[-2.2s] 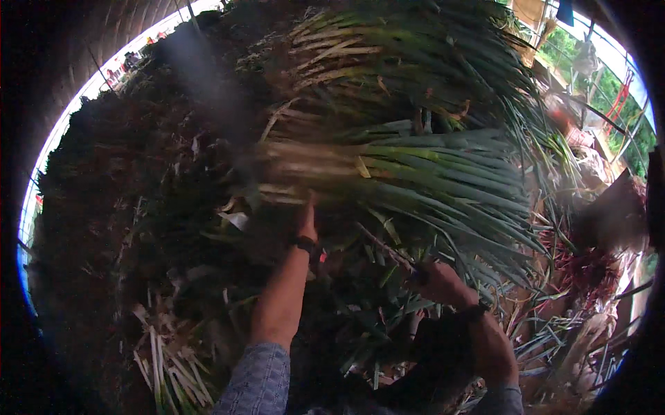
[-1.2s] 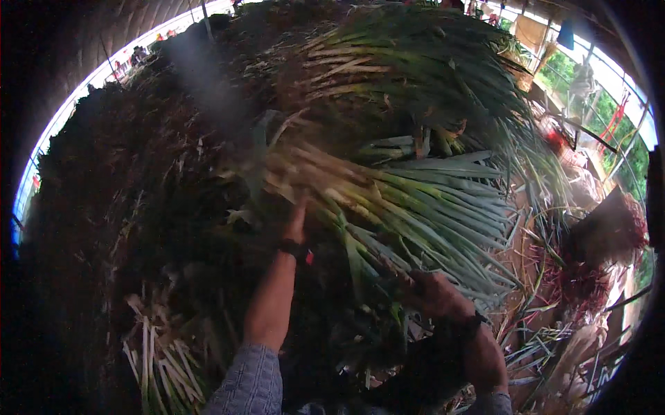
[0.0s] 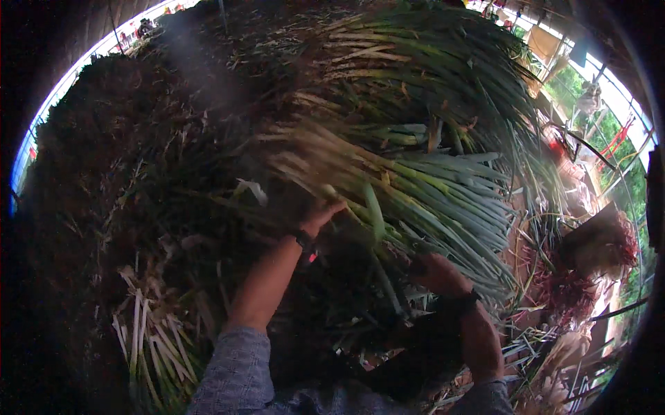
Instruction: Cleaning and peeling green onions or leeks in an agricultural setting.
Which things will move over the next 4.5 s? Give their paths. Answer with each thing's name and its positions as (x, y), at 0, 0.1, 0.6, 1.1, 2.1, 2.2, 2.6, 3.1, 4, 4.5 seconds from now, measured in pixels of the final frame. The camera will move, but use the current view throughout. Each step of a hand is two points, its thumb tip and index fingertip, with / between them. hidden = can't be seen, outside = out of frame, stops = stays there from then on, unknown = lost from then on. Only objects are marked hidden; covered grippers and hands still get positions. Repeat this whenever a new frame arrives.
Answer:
small knife: (399, 255) (405, 254) (403, 262) (408, 259) (404, 257) (403, 253) (410, 253) (404, 249) (372, 246) (379, 246)
green onion: (355, 211) (361, 214) (360, 217) (367, 217) (358, 221) (357, 217) (368, 218) (379, 232) (360, 241) (367, 229)
left hand: (337, 203)/(336, 193) (340, 200)/(338, 195) (337, 200)/(337, 193) (347, 205)/(342, 199) (331, 198)/(334, 196) (330, 192)/(336, 191) (337, 189)/(352, 186) (351, 210)/(361, 210) (325, 198)/(347, 203) (329, 199)/(330, 196)
right hand: (414, 274)/(415, 264) (416, 273)/(418, 264) (420, 280)/(423, 271) (419, 281)/(423, 270) (418, 276)/(421, 268) (417, 272)/(421, 264) (420, 272)/(421, 261) (413, 270)/(416, 259) (399, 268)/(398, 256) (400, 266)/(400, 255)

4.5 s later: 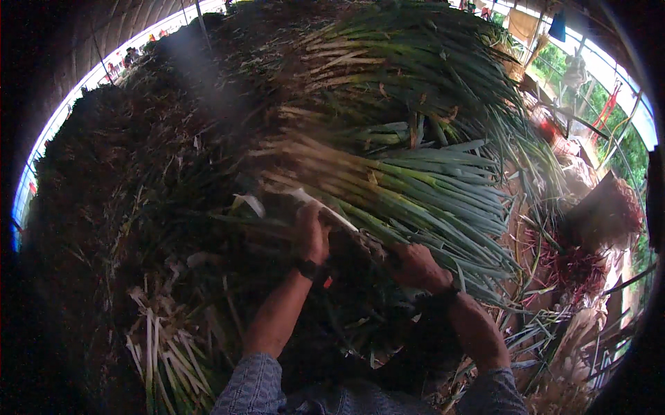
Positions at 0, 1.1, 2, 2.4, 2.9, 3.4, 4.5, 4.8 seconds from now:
small knife: (368, 245) (387, 265) (378, 257) (373, 261) (367, 261) (367, 260) (358, 256) (350, 247)
green onion: (353, 229) (368, 251) (371, 274) (362, 273) (361, 268) (361, 278) (237, 214) hidden
left hand: (313, 206)/(315, 203) (352, 241)/(357, 238) (355, 262)/(360, 261) (340, 260)/(345, 258) (344, 257)/(348, 255) (341, 269)/(346, 266) (179, 180)/(179, 174) (127, 164)/(126, 167)
right hand: (390, 261)/(390, 251) (407, 278)/(411, 269) (401, 275)/(401, 264) (402, 280)/(399, 269) (394, 277)/(391, 266) (394, 274)/(392, 264) (394, 273)/(388, 261) (382, 265)/(379, 254)

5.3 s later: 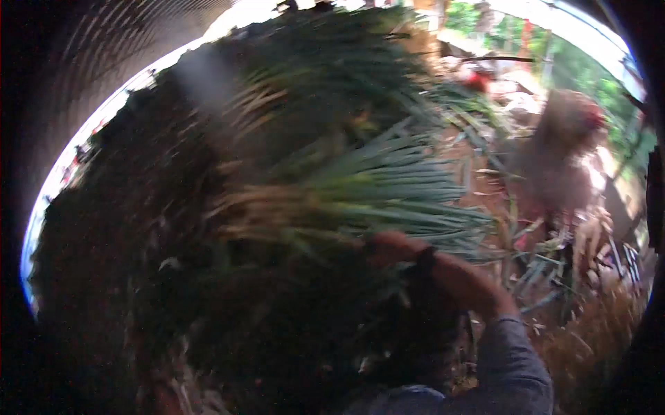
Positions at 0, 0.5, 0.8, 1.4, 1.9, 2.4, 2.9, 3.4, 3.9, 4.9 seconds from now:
small knife: (333, 254) (351, 244) (358, 250) (361, 261) (356, 252) (384, 253) (349, 261) (329, 262) (325, 265) (283, 271)
green onion: hidden (294, 234) (304, 236) (317, 259) (308, 253) (312, 246) (303, 262) (306, 267) (310, 277) (298, 283)
green onion: hidden hidden hidden (320, 244) (320, 244) (322, 241) (304, 254) (291, 257) stops
left hand: (151, 312)/(152, 319) (266, 237)/(266, 239) (286, 252)/(277, 233) (295, 265)/(296, 257) (285, 242)/(285, 240) (291, 245)/(288, 234) (286, 265)/(289, 264) (299, 271)/(299, 266) (295, 284)/(291, 280) (293, 286)/(292, 284)
right hand: (370, 262)/(367, 252) (370, 254)/(368, 251) (374, 258)/(370, 251) (382, 264)/(378, 257) (373, 263)/(376, 255) (398, 262)/(399, 253) (372, 266)/(375, 259) (340, 272)/(334, 259) (339, 273)/(332, 262) (299, 277)/(294, 268)

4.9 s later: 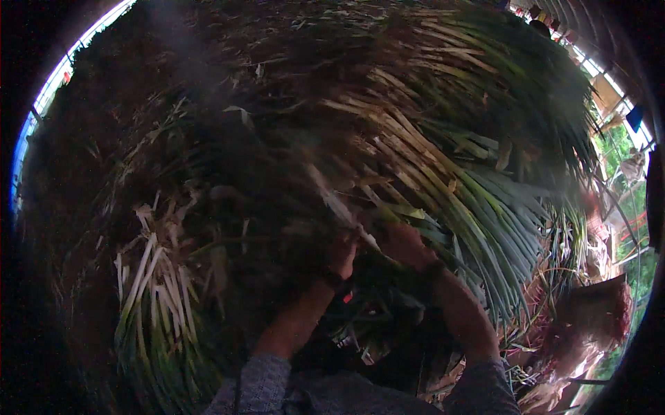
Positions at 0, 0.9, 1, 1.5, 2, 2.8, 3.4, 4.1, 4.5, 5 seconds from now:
small knife: (372, 222) (401, 248) (409, 248) (406, 252) (433, 262) (451, 276) (423, 246) (406, 228) (401, 232) (413, 249)
green onion: (366, 238) (391, 254) (394, 255) (383, 259) (350, 233) (379, 234) (371, 231) (368, 238) (372, 244) (370, 248)
green onion: (405, 225) (405, 225) (405, 225) (405, 225) (405, 225) (411, 234) (394, 224) (391, 235) (391, 247) (387, 263)
left hand: (361, 237)/(358, 232) (383, 249)/(389, 240) (393, 258)/(396, 251) (378, 249)/(383, 246) (339, 193)/(342, 198) (379, 199)/(376, 193) (364, 212)/(367, 195) (368, 216)/(371, 211) (367, 222)/(369, 214) (329, 194)/(368, 204)
right hand: (383, 241)/(383, 227) (420, 263)/(421, 250) (422, 263)/(423, 249) (415, 273)/(417, 258) (440, 278)/(443, 265) (455, 290)/(454, 276) (428, 260)/(428, 245) (409, 236)/(410, 224) (416, 242)/(421, 236) (429, 264)/(427, 251)

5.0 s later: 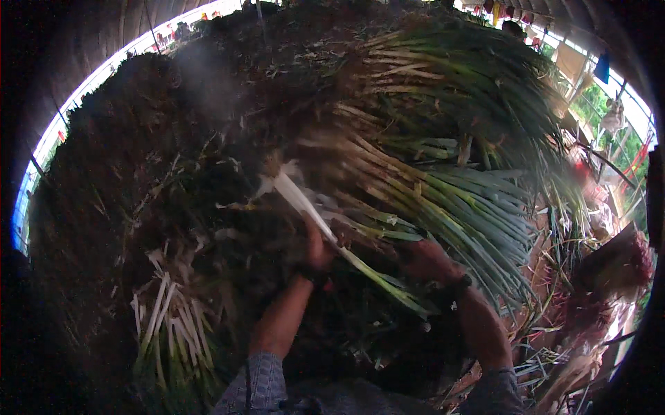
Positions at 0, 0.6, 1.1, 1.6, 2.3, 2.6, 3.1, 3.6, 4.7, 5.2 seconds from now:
small knife: (382, 247) hidden hidden (437, 263) (451, 263) (452, 270) (439, 262) (428, 251) (403, 248) (388, 247)
green onion: (348, 255) (238, 203) hidden hidden hidden hidden hidden hidden hidden hidden
green onion: (353, 257) (248, 211) hidden hidden hidden hidden hidden hidden hidden hidden
green onion: hidden hidden hidden hidden (399, 219) (385, 220) (388, 212) (386, 223) (393, 235) (387, 234)
left hand: (303, 216)/(339, 219) (194, 147)/(195, 155) (105, 191)/(104, 197) (307, 220)/(304, 215) (379, 216)/(378, 202) (367, 205)/(363, 189) (364, 197)/(367, 193) (379, 213)/(378, 208) (394, 248)/(395, 232) (389, 247)/(385, 231)
right hand: (399, 256)/(397, 246) (430, 268)/(429, 257) (436, 265)/(437, 260) (443, 286)/(442, 279) (462, 285)/(466, 276) (457, 293)/(460, 283) (452, 277)/(452, 267) (444, 268)/(449, 264) (414, 262)/(417, 249) (394, 254)/(398, 244)

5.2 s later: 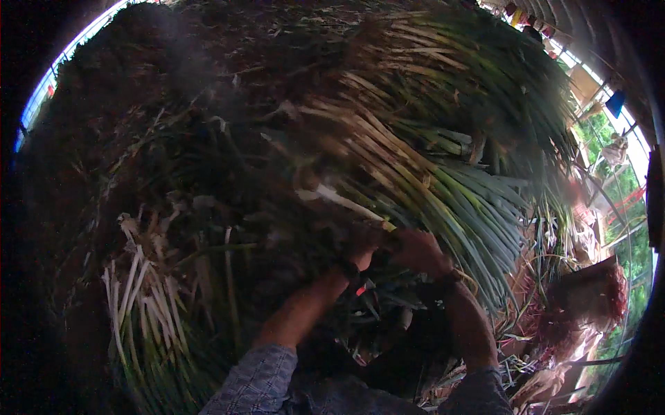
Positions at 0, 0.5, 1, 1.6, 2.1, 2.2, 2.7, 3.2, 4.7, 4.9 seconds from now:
small knife: (384, 240) (383, 238) (391, 241) (399, 263) (435, 241) (436, 241) (429, 236) (441, 239) (408, 224) (409, 228)
green onion: (384, 224) (388, 226) (381, 244) (324, 223) (188, 166) (158, 160) (42, 293) hidden hidden hidden
left hand: (385, 239)/(380, 219) (383, 238)/(384, 229) (370, 230)/(372, 222) (293, 177)/(307, 182) (169, 58)/(187, 68) (136, 55)/(152, 65) (79, 145)/(84, 154) (289, 170)/(290, 173) (384, 207)/(388, 197) (375, 207)/(377, 192)
right hand: (392, 249)/(395, 237) (390, 250)/(397, 238) (416, 265)/(415, 250) (417, 289)/(413, 271) (442, 265)/(441, 253) (442, 264)/(441, 254) (436, 259)/(439, 254) (440, 256)/(442, 249) (424, 253)/(422, 241) (421, 248)/(422, 237)

